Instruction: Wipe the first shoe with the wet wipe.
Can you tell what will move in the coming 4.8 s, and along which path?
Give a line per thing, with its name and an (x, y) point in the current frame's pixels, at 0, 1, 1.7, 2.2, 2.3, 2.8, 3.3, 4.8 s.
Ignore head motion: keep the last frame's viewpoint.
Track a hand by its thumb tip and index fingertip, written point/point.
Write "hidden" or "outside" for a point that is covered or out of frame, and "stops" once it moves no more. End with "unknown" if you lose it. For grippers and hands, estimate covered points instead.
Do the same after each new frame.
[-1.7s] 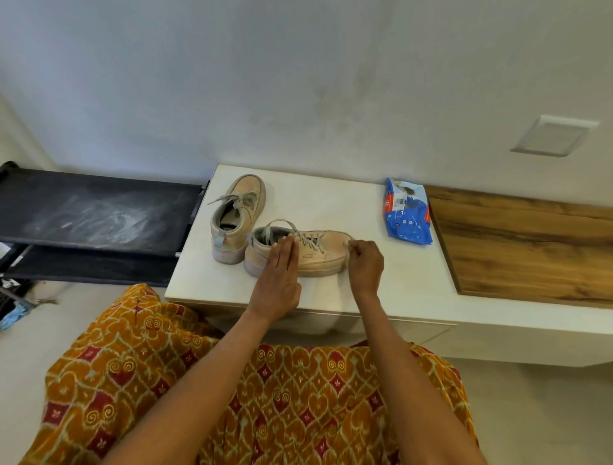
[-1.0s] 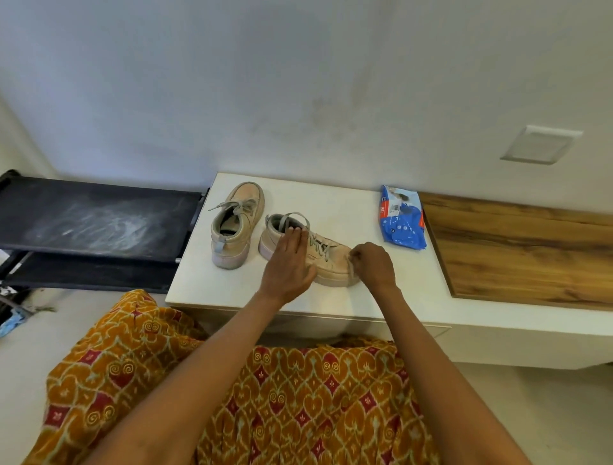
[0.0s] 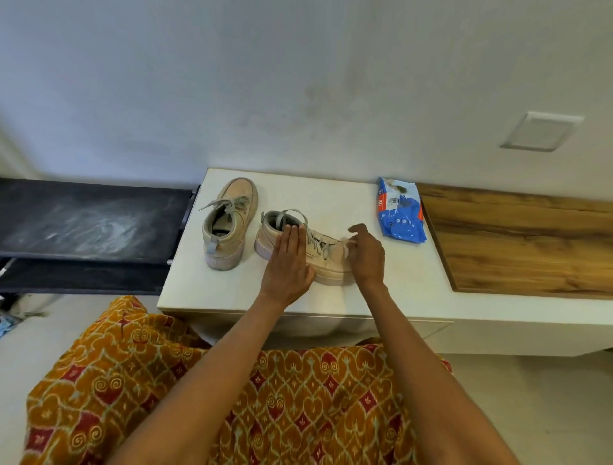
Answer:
crumpled wet wipe: (346, 245) (339, 246) (357, 254) (350, 258) (341, 262) (330, 269) (356, 257) (315, 253)
left hand: (313, 262)/(300, 225) (317, 269)/(300, 228) (325, 276)/(301, 228) (323, 275)/(300, 230) (322, 277)/(299, 231) (320, 280)/(298, 236) (315, 266)/(298, 224) (311, 255)/(304, 203)
right hand: (351, 244)/(348, 234) (342, 244)/(345, 236) (365, 255)/(367, 244) (351, 265)/(353, 250) (340, 269)/(344, 255) (328, 273)/(329, 265) (362, 263)/(358, 251) (318, 256)/(315, 254)

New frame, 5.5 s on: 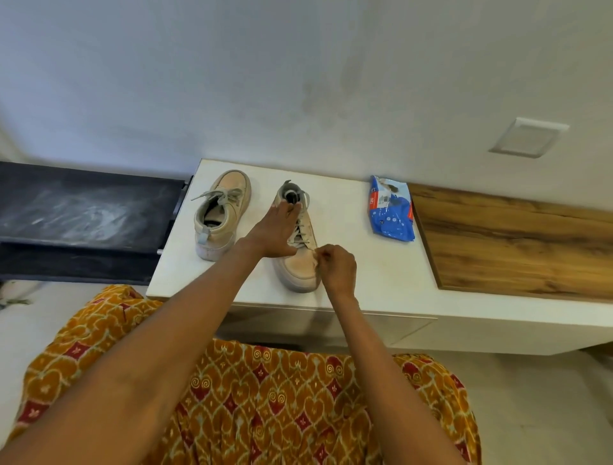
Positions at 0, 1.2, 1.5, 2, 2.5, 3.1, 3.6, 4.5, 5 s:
beige lace-up sneaker: (298, 240) (290, 246) (290, 247) (291, 248) (291, 248) (291, 248) (290, 250) (266, 244) (266, 244)
crumpled wet wipe: (315, 253) (308, 242) (309, 234) (307, 225) (319, 211) (312, 224) (321, 247) (283, 208) (277, 235)
left hand: (299, 249)/(297, 199) (292, 251)/(294, 203) (294, 255)/(294, 207) (293, 254)/(294, 207) (298, 251)/(297, 208) (299, 251)/(296, 209) (299, 218)/(296, 205) (263, 214)/(266, 192) (269, 220)/(270, 198)
right hand: (320, 254)/(317, 252) (308, 242)/(317, 241) (311, 232)/(319, 226) (315, 224)/(319, 217) (324, 207)/(333, 205) (315, 221)/(327, 215) (320, 243)/(328, 238) (290, 210)/(283, 205) (286, 234)/(281, 230)

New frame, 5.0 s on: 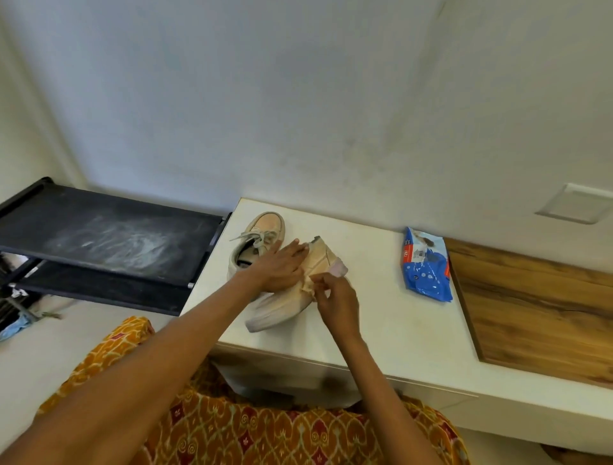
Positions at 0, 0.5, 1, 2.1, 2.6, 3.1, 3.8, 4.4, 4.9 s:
beige lace-up sneaker: (296, 290) (287, 293) (293, 305) (294, 307) (293, 306) (296, 307) stops
crumpled wet wipe: (309, 283) (292, 289) (326, 270) (312, 304) (313, 304) (335, 294) (324, 281) (345, 271) (348, 277)
left hand: (302, 265)/(305, 243) (294, 266)/(298, 262) (315, 262)/(316, 264) (319, 266)/(320, 264) (316, 263)/(316, 263) (319, 264)/(319, 264) (318, 266)/(320, 266) (321, 269)/(322, 270) (316, 265)/(318, 266)
right hand: (318, 282)/(313, 277) (303, 289)/(298, 279) (333, 285)/(328, 277) (320, 305)/(315, 294) (322, 306)/(319, 297) (338, 298)/(340, 283) (328, 297)/(323, 283) (350, 276)/(351, 279) (357, 278)/(356, 268)

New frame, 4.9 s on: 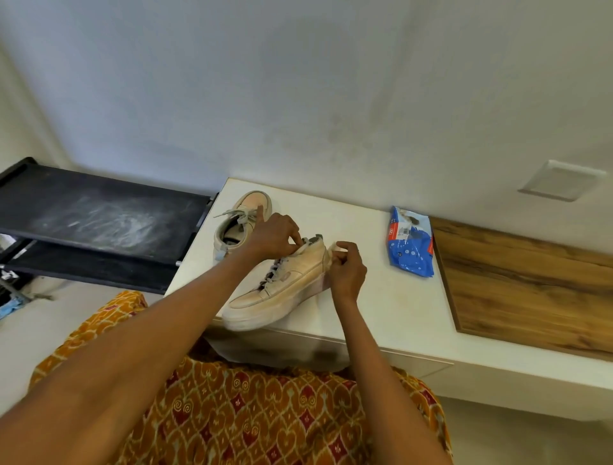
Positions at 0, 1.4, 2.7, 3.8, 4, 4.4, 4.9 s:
beige lace-up sneaker: (282, 287) (291, 294) (289, 298) (323, 277) (325, 270) stops
crumpled wet wipe: (330, 254) (328, 257) (313, 296) (358, 268) (357, 279) (367, 266) (373, 268)
left hand: (299, 243)/(302, 244) (310, 246)/(302, 246) (291, 263)/(296, 256) (306, 245)/(305, 246) (307, 242)/(311, 242) (307, 253)/(310, 255) (300, 258)/(305, 255)
right hand: (339, 255)/(338, 245) (335, 260)/(336, 245) (315, 299)/(314, 291) (367, 276)/(363, 266) (360, 288)/(356, 277) (374, 272)/(372, 262) (377, 276)/(378, 266)

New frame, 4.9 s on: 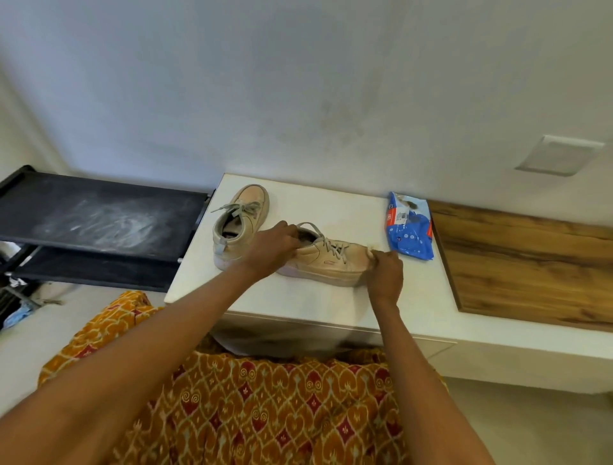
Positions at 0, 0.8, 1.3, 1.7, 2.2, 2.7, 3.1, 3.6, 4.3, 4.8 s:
beige lace-up sneaker: (324, 259) (316, 253) (322, 249) (324, 247) (322, 239) stops
crumpled wet wipe: (371, 253) (320, 254) (335, 242) (340, 258) (342, 259) (333, 266) (312, 263) (312, 252) (306, 248) (307, 237)
left hand: (297, 247)/(302, 244) (284, 254)/(287, 254) (303, 273)/(310, 265) (318, 274)/(322, 266) (329, 255)/(333, 255) (325, 254)/(328, 253) (307, 263)/(313, 264) (314, 262)/(315, 257) (304, 247)/(304, 245) (303, 238)/(303, 235)
right hand: (375, 261)/(376, 251) (319, 258)/(320, 249) (341, 248)/(341, 240) (342, 260)/(343, 252) (343, 260)/(346, 254) (339, 268)/(341, 261) (328, 265)/(329, 253) (327, 262)/(330, 250) (326, 272)/(328, 249) (324, 265)/(326, 249)

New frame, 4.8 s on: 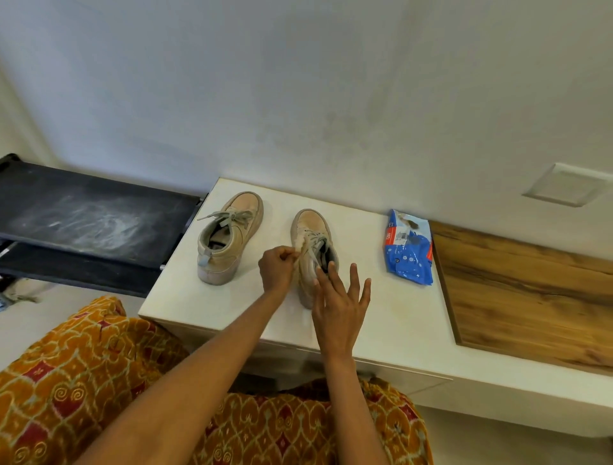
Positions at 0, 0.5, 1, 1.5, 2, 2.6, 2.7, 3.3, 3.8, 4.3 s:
beige lace-up sneaker: (314, 254) (321, 255) (331, 263) (331, 259) (335, 256) (322, 267) stops
crumpled wet wipe: (302, 252) (310, 241) (324, 252) (331, 247) (339, 239) (309, 248) (298, 242) (292, 235) (301, 234) (273, 227)
left hand: (297, 253)/(298, 250) (304, 242)/(305, 239) (318, 264)/(322, 258) (324, 254)/(330, 250) (328, 244)/(333, 242) (298, 249)/(304, 250) (289, 243)/(294, 245) (280, 240)/(280, 239) (286, 228)/(291, 229) (263, 244)/(269, 237)
right hand: (317, 285)/(320, 267) (323, 294)/(321, 272) (360, 293)/(357, 277) (337, 297)/(346, 271) (336, 292)/(346, 270) (346, 292)/(347, 274) stops

